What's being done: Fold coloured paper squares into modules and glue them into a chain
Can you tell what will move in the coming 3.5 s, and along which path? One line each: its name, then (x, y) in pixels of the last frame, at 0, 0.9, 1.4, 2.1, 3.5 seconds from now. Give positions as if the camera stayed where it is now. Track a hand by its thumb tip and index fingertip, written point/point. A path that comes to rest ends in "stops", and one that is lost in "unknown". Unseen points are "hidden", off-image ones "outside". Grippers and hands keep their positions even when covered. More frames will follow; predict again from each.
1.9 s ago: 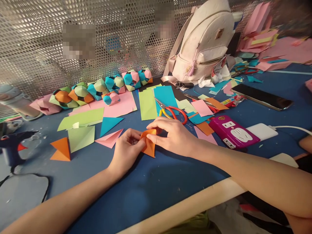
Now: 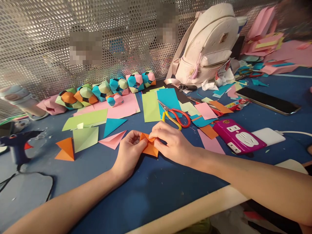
left hand: (150, 139)/(145, 139) (147, 137)/(142, 138) (148, 139)/(142, 142) (149, 138)/(143, 141) (151, 138)/(151, 136)
right hand: (157, 137)/(150, 142) (148, 141)/(148, 135) (152, 137)/(157, 137) (156, 136)/(154, 140) (154, 136)/(153, 137)

